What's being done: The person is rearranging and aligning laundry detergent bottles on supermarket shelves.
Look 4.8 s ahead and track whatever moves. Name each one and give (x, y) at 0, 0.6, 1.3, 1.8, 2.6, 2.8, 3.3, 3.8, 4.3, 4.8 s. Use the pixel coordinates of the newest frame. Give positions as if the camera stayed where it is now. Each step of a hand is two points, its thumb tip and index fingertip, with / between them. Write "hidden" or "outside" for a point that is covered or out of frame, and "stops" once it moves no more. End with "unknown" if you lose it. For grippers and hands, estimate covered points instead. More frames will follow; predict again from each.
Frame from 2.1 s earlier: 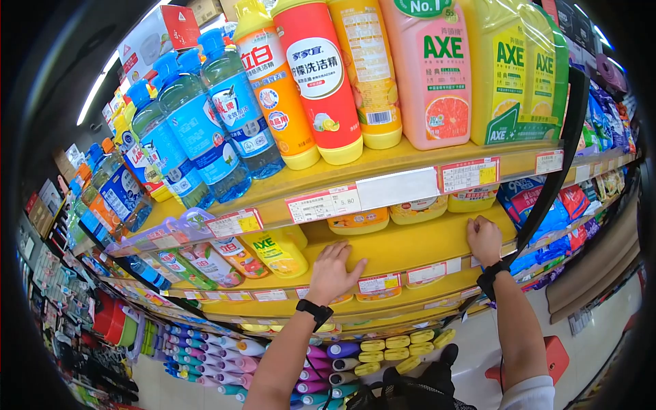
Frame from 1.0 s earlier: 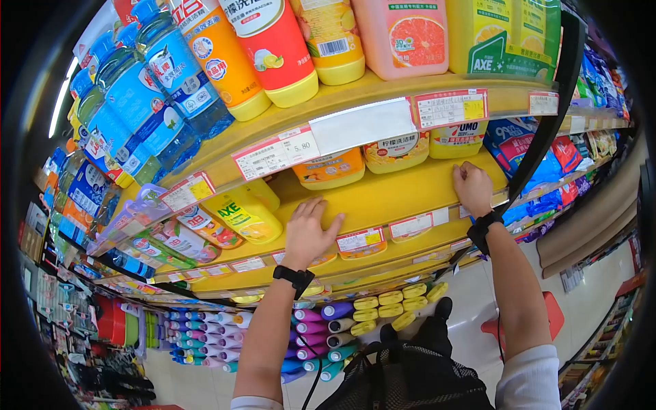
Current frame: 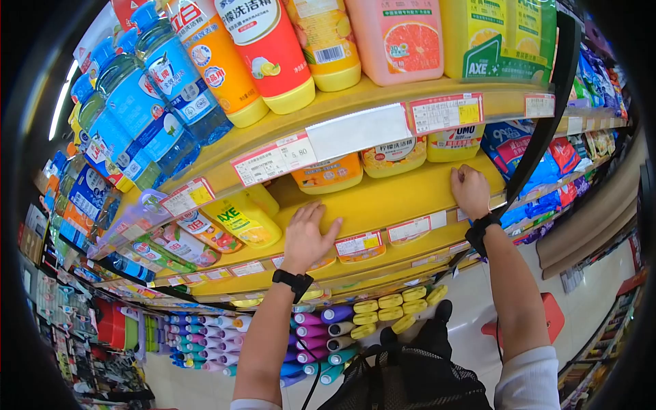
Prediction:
orange-label Liby detergent jug: (328, 173) (348, 169) (345, 175) (350, 185) (317, 195) (318, 197) (317, 197) (318, 194) (319, 189) (402, 174)
yellow OMO detergent jug: (454, 142) (454, 142) (454, 142) (454, 142) (453, 146) (442, 149) (398, 160) (389, 155) stops
left hand: (337, 221)/(322, 207) (353, 151)/(336, 131) (370, 148)/(350, 115) (356, 181)/(333, 146) (330, 213)/(286, 204) (333, 214)/(286, 207) (333, 214)/(284, 208) (332, 212)/(286, 205) (333, 214)/(301, 204) (411, 217)/(372, 195)
right hand: (455, 170)/(460, 181) (456, 172)/(460, 178) (457, 171)/(460, 179) (456, 171)/(461, 179) (457, 140)/(470, 119) (447, 144)/(460, 117) (406, 163)/(423, 127) (402, 162)/(419, 128) (391, 204)/(394, 170) (444, 206)/(451, 172)

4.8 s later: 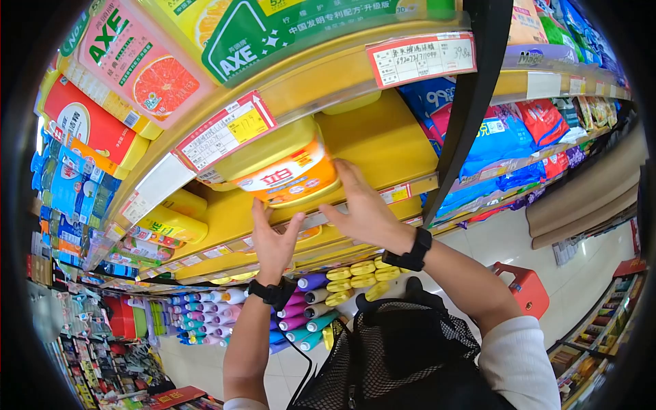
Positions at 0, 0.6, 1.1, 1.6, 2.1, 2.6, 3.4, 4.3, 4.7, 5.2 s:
orange-label Liby detergent jug: (285, 169) (362, 122) (354, 123) stops
left hand: (299, 215)/(259, 194) (340, 151)/(331, 152) (309, 177)/(299, 180) (223, 210)/(221, 212) (226, 213)/(219, 210) (220, 211)/(219, 212) stops
right hand: (326, 204)/(342, 160) (380, 132)/(396, 107) (375, 126)/(391, 103) (384, 142)/(387, 133) (376, 150)/(384, 150) stops

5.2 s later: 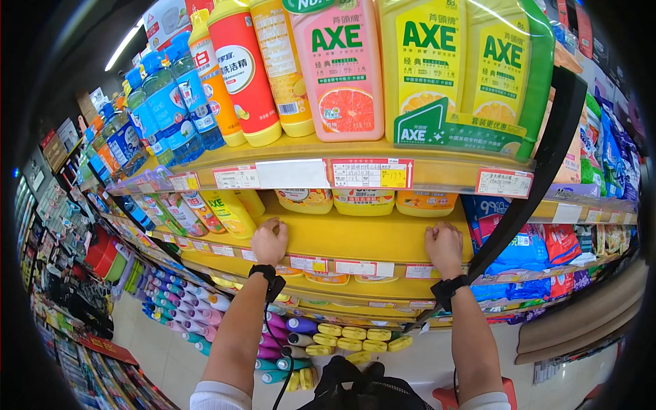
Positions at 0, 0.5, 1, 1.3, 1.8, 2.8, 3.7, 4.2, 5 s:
red-label lemon detergent jug: (304, 200) (304, 200) (304, 200) (304, 200) (304, 200) (312, 197) (306, 197) (307, 199) (297, 211)

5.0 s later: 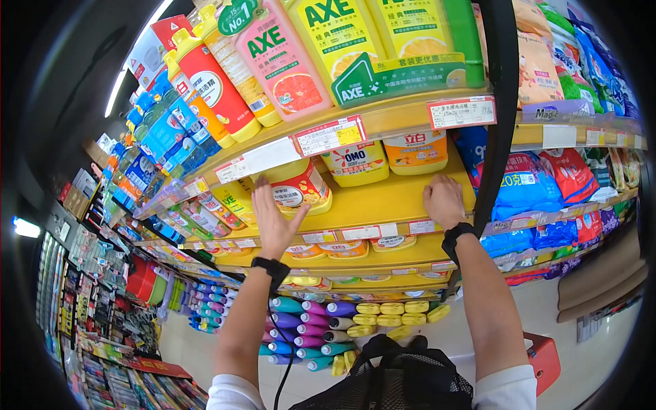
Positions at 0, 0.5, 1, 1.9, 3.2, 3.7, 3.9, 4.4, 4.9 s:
orange-label Liby detergent jug: (416, 152) (416, 152) (416, 152) (408, 150) (357, 162) (354, 164) stops
left hand: (305, 206)/(265, 179) (296, 211)/(273, 206) (292, 211)/(279, 210) (294, 212)/(277, 208) (293, 211)/(277, 208) (294, 211)/(278, 208) (294, 211)/(278, 208) (292, 211)/(279, 207) (295, 212)/(283, 204)
right hand: (429, 188)/(434, 186) (428, 188)/(434, 185) (429, 187)/(437, 175) (430, 178)/(437, 147) (383, 196)/(389, 158) (383, 193)/(394, 168) (357, 203)/(365, 179) (306, 207)/(314, 177) (315, 211)/(325, 180)

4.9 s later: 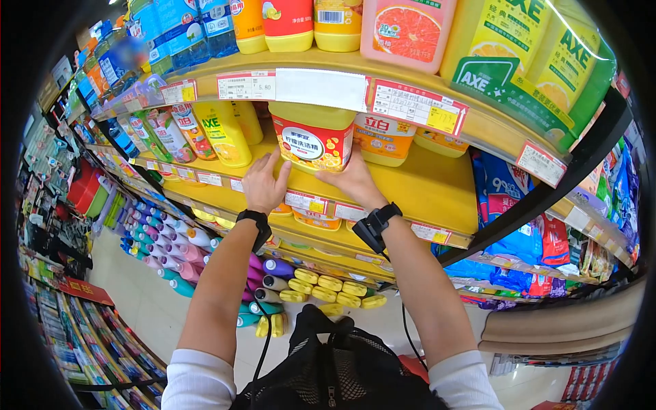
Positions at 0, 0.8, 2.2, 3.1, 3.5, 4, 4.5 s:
red-label lemon detergent jug: (312, 139) (382, 161) (445, 155) stops
right hand: (316, 172)/(337, 140) (379, 198)/(397, 173) (439, 174)/(460, 162) (447, 191)/(449, 206) stops

